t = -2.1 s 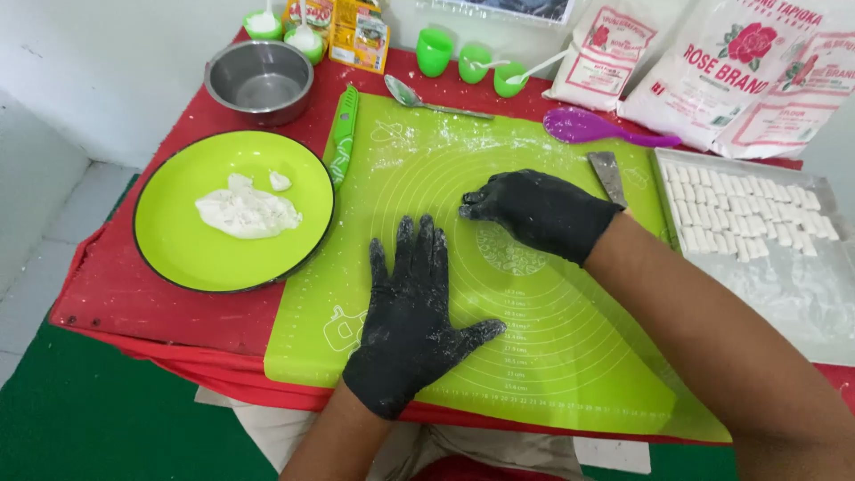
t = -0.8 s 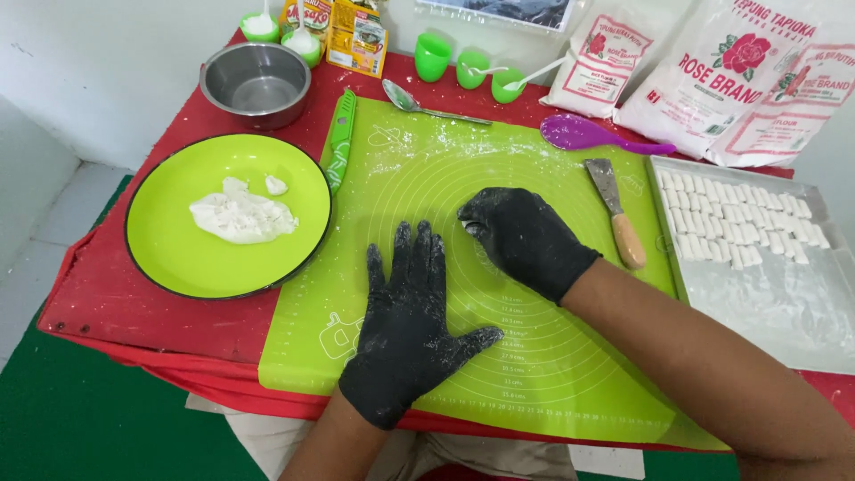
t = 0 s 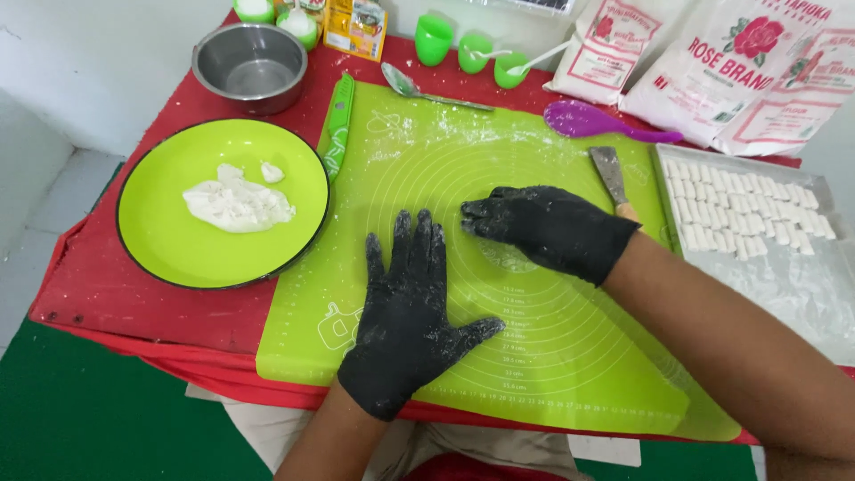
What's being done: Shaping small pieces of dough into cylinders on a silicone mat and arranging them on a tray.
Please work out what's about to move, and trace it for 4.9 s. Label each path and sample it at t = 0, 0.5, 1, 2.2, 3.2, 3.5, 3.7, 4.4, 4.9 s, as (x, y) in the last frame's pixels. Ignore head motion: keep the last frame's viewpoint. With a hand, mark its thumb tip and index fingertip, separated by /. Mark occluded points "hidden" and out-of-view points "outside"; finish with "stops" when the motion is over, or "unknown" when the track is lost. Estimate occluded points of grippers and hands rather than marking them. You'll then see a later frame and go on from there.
small white dough piece: hidden hidden (493, 237) hidden (538, 277) (530, 275) (524, 273) (506, 266) (526, 278)
right hand: (507, 242)/(470, 226) (505, 240)/(478, 226) (503, 238)/(479, 232) (436, 230)/(425, 168) (582, 345)/(571, 285) (480, 295)/(472, 219) (408, 202)/(396, 139) (534, 340)/(510, 282) (515, 293)/(525, 264)

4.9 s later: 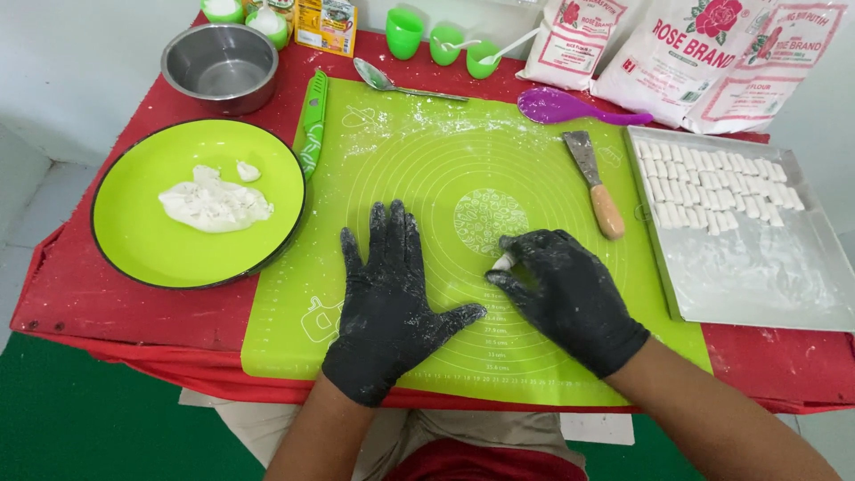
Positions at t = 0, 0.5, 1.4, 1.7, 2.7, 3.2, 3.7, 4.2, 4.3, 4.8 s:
small white dough piece: (504, 263) (505, 247) (287, 72) (243, 58) (397, 116) (534, 156) (489, 177) (449, 195) (441, 199) hidden
left hand: (480, 310)/(410, 219) (480, 306)/(431, 217) (407, 296)/(386, 242) (409, 291)/(387, 241) (413, 295)/(391, 245) (453, 168)/(454, 114) (449, 110)/(492, 89) (398, 109)/(437, 88) (366, 106)/(396, 70) (436, 121)/(480, 94)
right hand: (494, 279)/(502, 249) (507, 256)/(496, 235) (279, 76)/(269, 61) (236, 59)/(225, 47) (387, 118)/(376, 108) (545, 126)/(532, 148) (492, 155)/(485, 94) (459, 183)/(460, 142) (437, 207)/(422, 168) (455, 222)/(445, 155)

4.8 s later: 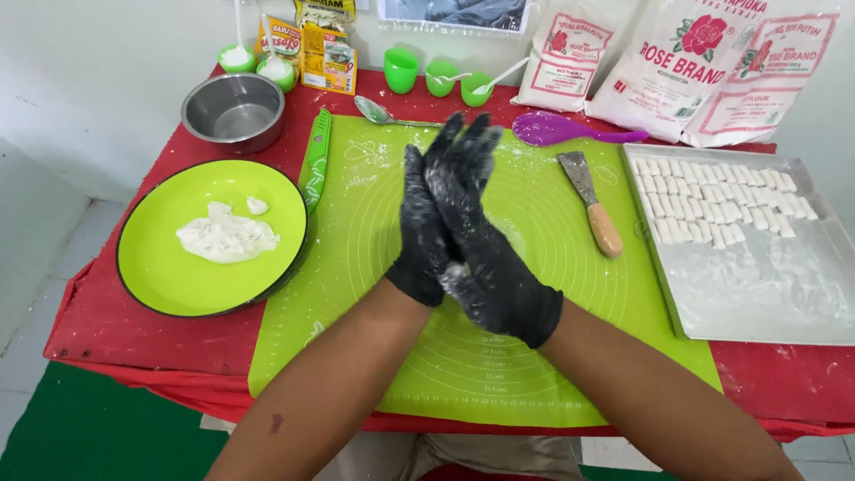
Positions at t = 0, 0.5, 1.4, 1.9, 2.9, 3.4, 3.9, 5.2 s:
small white dough piece: hidden hidden (530, 171) (524, 177) (512, 189) (485, 241) hidden hidden
left hand: (427, 149)/(466, 122) (469, 145)/(492, 122) (495, 150)/(509, 147) (518, 171)/(520, 167) (516, 186)/(511, 171) (452, 139)/(431, 94) (461, 320)/(405, 241) (465, 324)/(396, 245)
right hand: (442, 245)/(430, 182) (467, 201)/(467, 140) (504, 177)/(517, 145) (505, 193)/(514, 159) (504, 211)/(515, 172) (494, 236)/(477, 213) (491, 298)/(473, 237) (452, 274)/(430, 211)

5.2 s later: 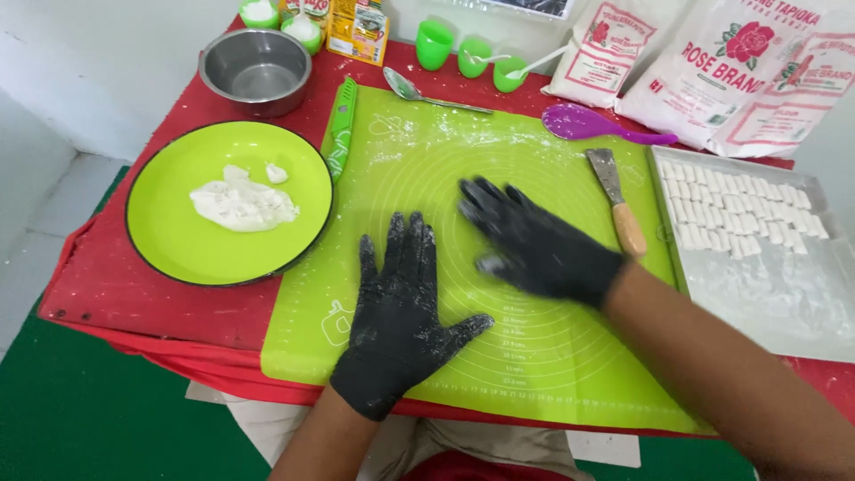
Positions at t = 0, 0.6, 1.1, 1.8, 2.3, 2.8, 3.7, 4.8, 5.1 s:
small white dough piece: hidden hidden (474, 203) (530, 272) (466, 203) (509, 250) (460, 205) stops
right hand: (479, 265)/(460, 199) (494, 297)/(481, 224) (394, 142)/(380, 89) (539, 332)/(528, 258) (379, 133)/(358, 85) (545, 335)/(517, 268) (379, 128)/(363, 74) (421, 221)/(403, 160) (374, 128)/(361, 76)

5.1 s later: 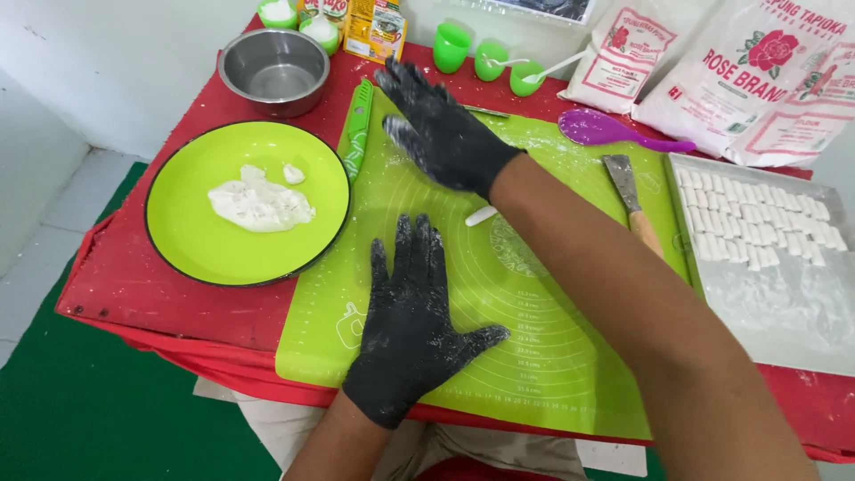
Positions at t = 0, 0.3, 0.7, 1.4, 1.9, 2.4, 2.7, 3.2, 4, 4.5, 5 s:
small white dough piece: (481, 215) (507, 240) (553, 284) (474, 207) (535, 271) (487, 235) (465, 218) (501, 264) (460, 232) (489, 254) (528, 283)
right hand: (392, 132)/(381, 80) (498, 296)/(474, 229) (586, 365)/(575, 292) (394, 130)/(379, 82) (581, 364)/(549, 301) (470, 287)/(449, 221) (383, 145)/(361, 97) (543, 347)/(509, 274) (379, 179)/(362, 122) (455, 266)/(433, 204) (564, 371)/(552, 293)

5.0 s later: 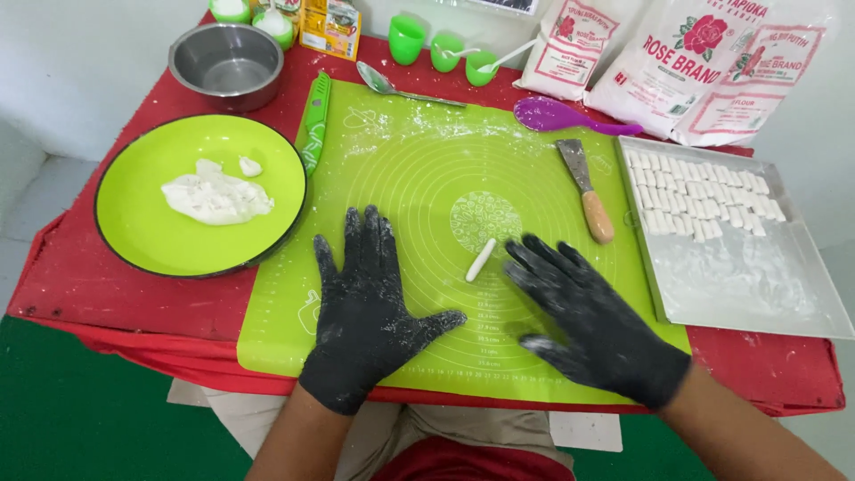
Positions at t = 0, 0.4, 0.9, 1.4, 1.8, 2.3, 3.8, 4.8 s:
small white dough piece: (481, 259) (481, 259) (481, 259) (481, 259) hidden hidden hidden (419, 214)
left hand: (462, 315)/(383, 223) (462, 315)/(370, 219) (463, 318)/(369, 221) (460, 319)/(372, 224) (457, 323)/(366, 231) (455, 326)/(362, 234) (455, 337)/(371, 221) (455, 333)/(361, 236)
right hand: (519, 341)/(503, 268) (357, 199)/(331, 136) (395, 248)/(374, 186) (519, 341)/(505, 266) (365, 229)/(344, 163) (377, 231)/(358, 170) (412, 284)/(389, 218) (336, 147)/(325, 87)

